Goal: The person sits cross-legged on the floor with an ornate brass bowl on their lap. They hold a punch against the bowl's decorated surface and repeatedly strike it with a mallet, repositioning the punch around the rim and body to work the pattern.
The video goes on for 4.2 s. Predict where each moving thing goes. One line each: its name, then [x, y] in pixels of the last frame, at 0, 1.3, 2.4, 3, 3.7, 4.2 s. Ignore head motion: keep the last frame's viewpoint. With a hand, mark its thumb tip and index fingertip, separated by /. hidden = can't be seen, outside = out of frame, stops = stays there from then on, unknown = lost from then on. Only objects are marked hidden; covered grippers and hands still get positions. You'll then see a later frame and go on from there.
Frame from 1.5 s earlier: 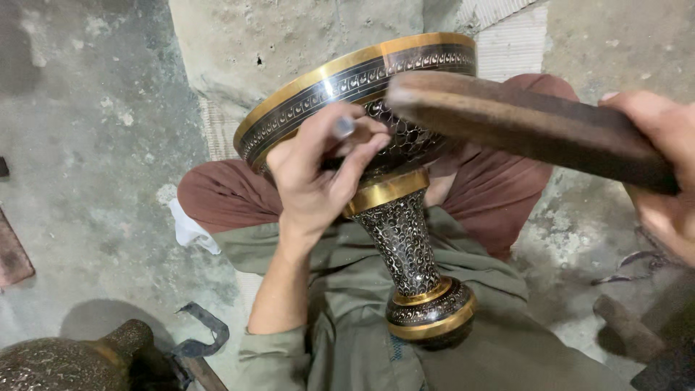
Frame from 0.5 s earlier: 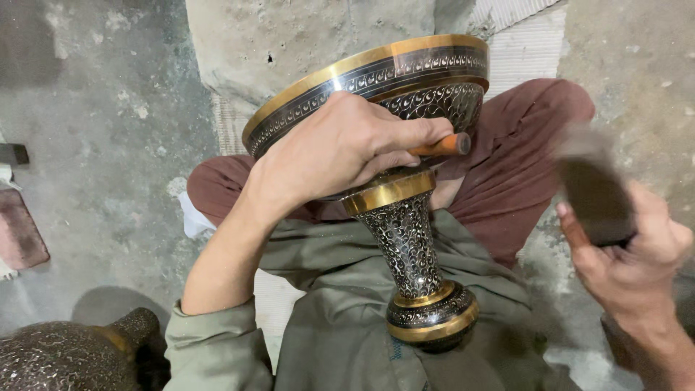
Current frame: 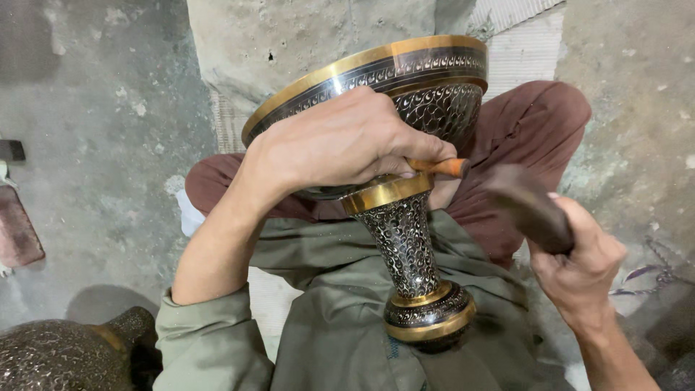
orange-handled metal punch: [437, 166] [392, 134] [350, 102] [421, 126] [441, 158] [433, 127]
dark wooden mallet stick: [532, 210] [558, 139] [548, 131] [563, 147] [579, 202] [595, 164]
left hand: [413, 164]/[450, 151] [398, 143]/[402, 103] [374, 123]/[363, 89] [406, 149]/[430, 105] [409, 159]/[451, 140] [403, 143]/[442, 111]
right hand: [531, 220]/[568, 197] [638, 168]/[638, 118] [618, 164]/[601, 118] [605, 182]/[619, 168] [545, 208]/[567, 190] [549, 188]/[583, 159]

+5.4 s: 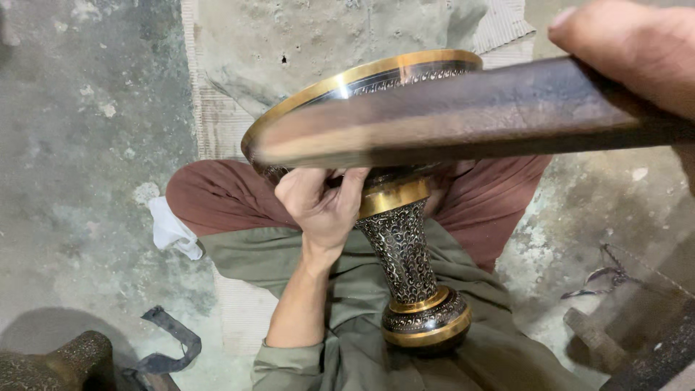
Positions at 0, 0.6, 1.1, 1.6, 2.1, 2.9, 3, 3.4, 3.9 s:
orange-handled metal punch: hidden hidden [362, 109] [419, 133] [428, 125] [430, 122] [429, 129] [421, 112] [426, 124]
dark wooden mallet stick: [478, 117] [472, 149] [522, 124] [547, 167] [505, 165] [564, 162] [605, 158] [525, 161] [525, 151]
left hand: [360, 160]/[350, 156] [356, 176]/[341, 165] [370, 136]/[368, 109] [397, 149]/[430, 117] [404, 148]/[443, 109] [404, 150]/[441, 108] [401, 152]/[439, 112] [399, 130]/[439, 98] [400, 145]/[440, 112]
right hand: [555, 72]/[527, 19] [554, 138]/[525, 84] [570, 161]/[571, 114] [566, 188]/[586, 177] [527, 204]/[534, 166] [538, 195]/[561, 164] [540, 192]/[573, 164] [528, 197]/[543, 162] [541, 176]/[581, 145]

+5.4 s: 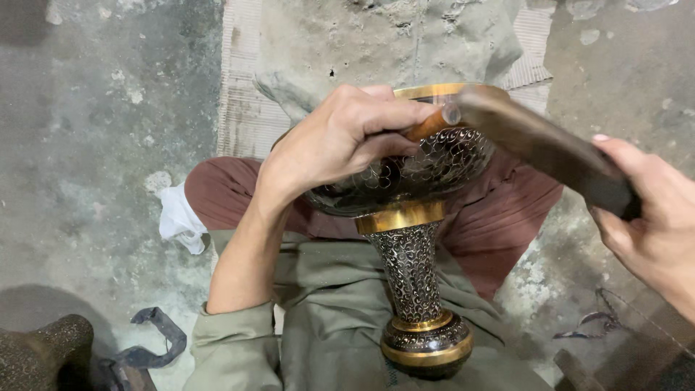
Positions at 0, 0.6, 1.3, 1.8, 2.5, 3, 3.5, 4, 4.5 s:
orange-handled metal punch: [431, 124] [431, 130] [358, 114] [366, 115] [232, 143] [262, 154] [282, 131] [425, 105] [421, 120]
dark wooden mallet stick: [548, 147] [559, 145] [512, 69] [506, 51] [540, 137] [460, 253] [481, 221] [503, 173] [538, 128]
left hand: [409, 148]/[439, 112] [415, 152]/[440, 113] [384, 129]/[364, 113] [390, 131]/[371, 118] [258, 136]/[242, 131] [289, 155]/[279, 141] [307, 142]/[294, 130] [435, 121]/[433, 80] [431, 124]/[424, 93]
right hand: [586, 194]/[598, 143] [624, 184]/[634, 135] [609, 66]/[565, 23] [603, 67]/[561, 23] [578, 180]/[583, 126] [442, 295]/[442, 273] [451, 258]/[457, 242] [515, 231]/[531, 180] [597, 154]/[596, 96]

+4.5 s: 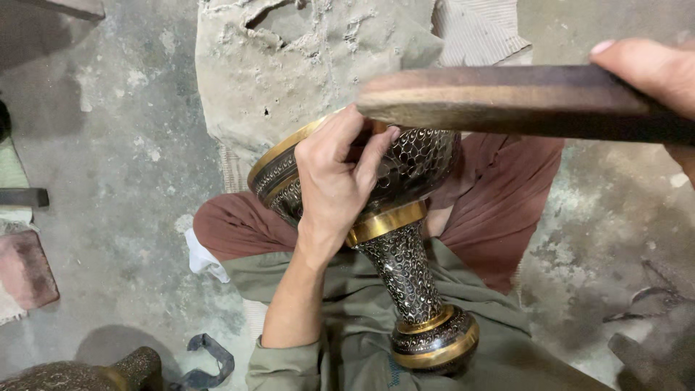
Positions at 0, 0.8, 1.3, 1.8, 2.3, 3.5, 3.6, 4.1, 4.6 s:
orange-handled metal punch: [379, 127] [389, 106] [379, 115] [370, 118] [402, 130] [377, 123] [382, 123] [382, 120] [357, 153]
dark wooden mallet stick: [521, 102] [523, 133] [531, 76] [505, 48] [541, 129] [511, 163] [580, 121] [540, 64] [504, 98]
left hand: [392, 128]/[373, 102] [392, 137]/[390, 78] [390, 136]/[375, 85] [384, 140]/[361, 109] [398, 152]/[402, 111] [381, 147]/[377, 99] [384, 147]/[380, 103] [385, 145]/[377, 110] [374, 153]/[356, 147]
right hand: [593, 116]/[574, 56] [592, 172]/[571, 117] [600, 93]/[588, 56] [593, 80]/[568, 32] [613, 150]/[598, 100] [571, 199]/[564, 148] [587, 181]/[585, 129] [615, 101]/[586, 47] [592, 80]/[558, 22]

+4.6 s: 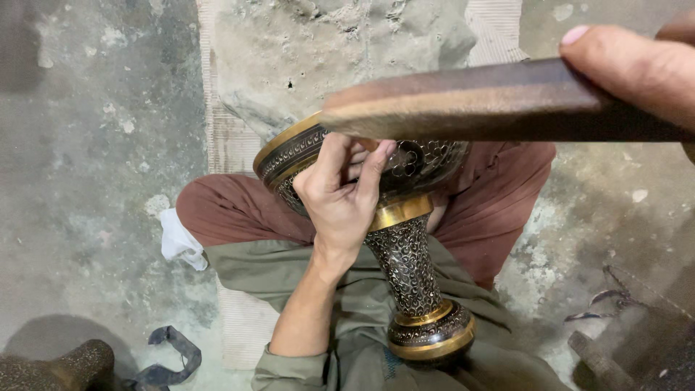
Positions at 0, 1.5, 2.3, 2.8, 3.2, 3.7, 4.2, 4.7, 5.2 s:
orange-handled metal punch: [367, 142] [428, 152] [374, 128] [347, 167] [348, 173] [349, 179] [372, 176] [397, 173] [424, 169]
dark wooden mallet stick: [505, 104] [534, 183] [508, 162] [492, 140] [474, 161] [494, 125] [486, 150] [517, 151] [578, 177]
left hand: [384, 144]/[367, 135] [414, 171]/[433, 137] [379, 150]/[369, 104] [374, 160]/[361, 138] [360, 176]/[347, 172] [375, 169]/[348, 166] [374, 171]/[360, 168] [397, 172]/[397, 152] [403, 186]/[424, 158]
right hand: [586, 96]/[563, 39] [570, 218]/[603, 168] [567, 197]/[555, 149] [585, 146]/[558, 106] [566, 172]/[513, 125] [582, 121]/[524, 86] [582, 142]/[532, 106] [600, 174]/[582, 121] [572, 225]/[592, 184]

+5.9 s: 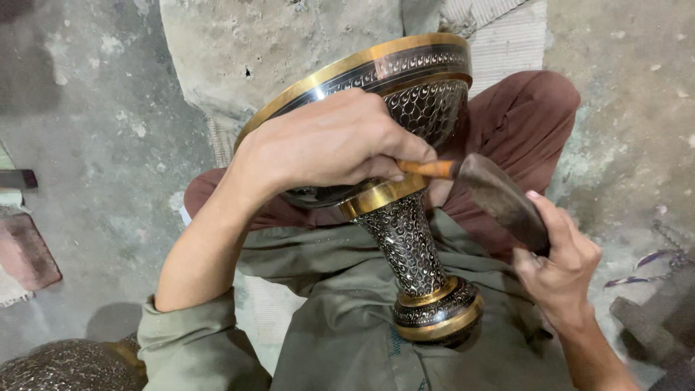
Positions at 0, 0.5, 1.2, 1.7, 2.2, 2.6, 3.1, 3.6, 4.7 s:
orange-handled metal punch: [428, 168] [430, 154] [430, 174] [422, 156] [339, 164] [327, 170] [369, 167] [417, 164] [421, 154]
dark wooden mallet stick: [506, 203] [555, 207] [516, 208] [508, 186] [498, 149] [494, 133] [515, 159] [523, 196] [459, 191]
left hand: [401, 167]/[438, 152] [410, 171]/[444, 143] [405, 167]/[445, 166] [406, 170]/[441, 143] [364, 154]/[339, 145] [351, 160]/[334, 153] [378, 166]/[376, 144] [399, 177]/[422, 147] [402, 167]/[444, 145]
right hand: [520, 231]/[542, 199] [488, 231]/[501, 215] [496, 214]/[516, 194] [534, 213]/[551, 204] [549, 197]/[544, 147] [588, 163]/[573, 105] [597, 160]/[585, 119] [539, 221]/[557, 185] [479, 229]/[491, 194]

